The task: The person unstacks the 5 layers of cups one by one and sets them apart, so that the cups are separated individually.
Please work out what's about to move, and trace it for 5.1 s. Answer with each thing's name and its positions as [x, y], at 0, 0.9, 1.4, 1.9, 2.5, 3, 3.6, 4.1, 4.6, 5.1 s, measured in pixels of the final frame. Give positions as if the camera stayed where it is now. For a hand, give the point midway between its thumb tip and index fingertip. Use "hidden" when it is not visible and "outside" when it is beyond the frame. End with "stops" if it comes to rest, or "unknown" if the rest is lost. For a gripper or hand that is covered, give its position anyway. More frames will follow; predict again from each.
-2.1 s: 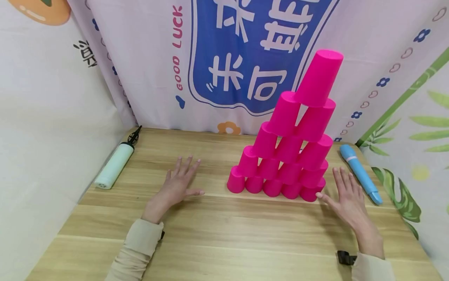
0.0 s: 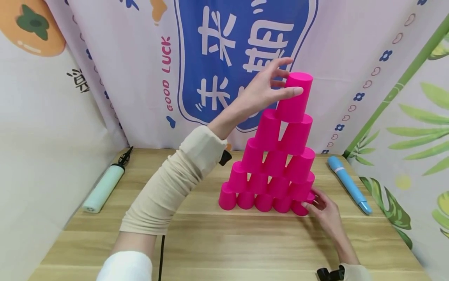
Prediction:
pink plastic cup: [295, 97] [219, 81] [189, 152] [190, 160] stops
pink plastic cup: [268, 130] [268, 130] [268, 130] [268, 130] [268, 130] [269, 130] [254, 118] [170, 124] [169, 156] [172, 161]
left hand: [288, 78] [212, 72] [184, 144] [183, 153] [229, 114] [261, 121] [246, 109] [164, 116] [161, 151] [164, 156]

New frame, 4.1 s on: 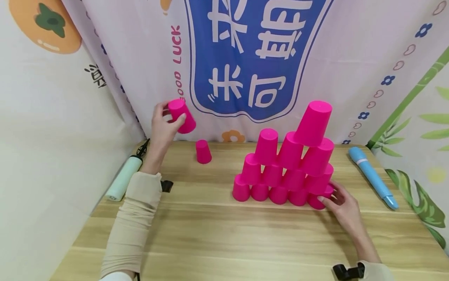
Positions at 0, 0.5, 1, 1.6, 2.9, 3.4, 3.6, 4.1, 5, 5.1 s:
pink plastic cup: [182, 116] [182, 149] [186, 153] stops
pink plastic cup: [314, 123] [314, 123] [314, 123] [314, 123] [290, 102] [177, 124] [167, 146] [171, 156] [178, 154] [178, 154]
left hand: [175, 109] [174, 143] [178, 148] [182, 136] [284, 94] [171, 116] [159, 139] [163, 151] [176, 135] [192, 127]

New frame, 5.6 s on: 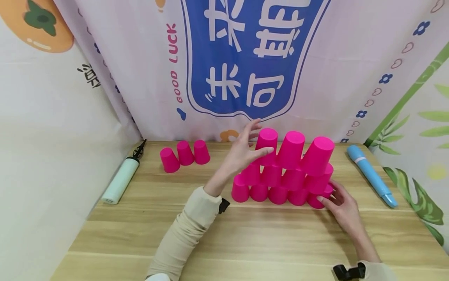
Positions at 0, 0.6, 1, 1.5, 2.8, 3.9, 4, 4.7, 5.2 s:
pink plastic cup: [266, 147] [255, 137] [208, 148] [198, 162] stops
pink plastic cup: [290, 150] [290, 150] [290, 150] [290, 150] [290, 150] [292, 148] [290, 147] [208, 153] [172, 155]
left hand: [259, 134] [249, 129] [202, 139] [190, 154] [232, 136] [288, 143] [285, 142] [200, 147] [166, 150]

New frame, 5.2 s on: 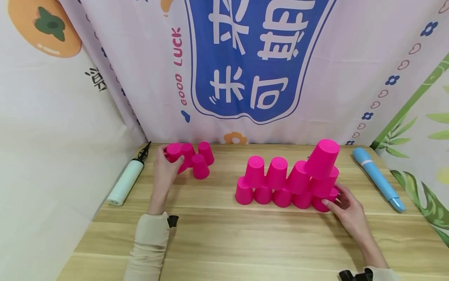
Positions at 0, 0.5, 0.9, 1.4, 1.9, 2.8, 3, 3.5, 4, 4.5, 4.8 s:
pink plastic cup: [177, 157] [181, 169] [183, 171] [188, 170] stops
pink plastic cup: [322, 158] [322, 158] [322, 158] [322, 158] [322, 158] [314, 151] [281, 146] [215, 144] [219, 159] [219, 162] [219, 163]
left hand: [171, 152] [173, 162] [175, 165] [180, 153] [296, 141] [311, 145] [276, 136] [210, 138] [215, 151] [212, 154] [212, 155]

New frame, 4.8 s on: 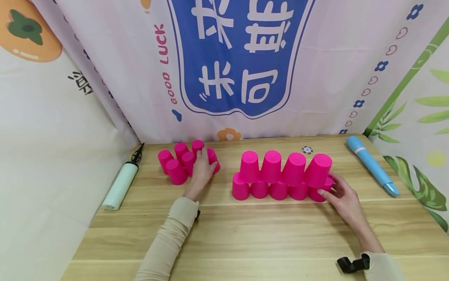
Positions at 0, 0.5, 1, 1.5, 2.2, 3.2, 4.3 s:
pink plastic cup: [249, 167] [249, 167] [249, 166] [207, 159] [192, 178] [182, 178] [182, 178]
left hand: [205, 153] [232, 149] [246, 158] [203, 151] [187, 169] [206, 161] [266, 161]

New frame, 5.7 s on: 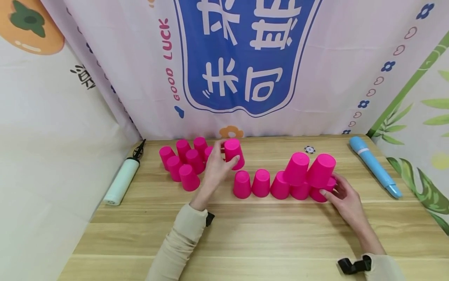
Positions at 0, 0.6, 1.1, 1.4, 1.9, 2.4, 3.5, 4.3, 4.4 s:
pink plastic cup: [234, 154] [218, 160] [216, 165] [212, 170] [210, 172] stops
left hand: [226, 148] [211, 154] [210, 159] [206, 164] [204, 166] [203, 165] [277, 159] [293, 163] [293, 163]

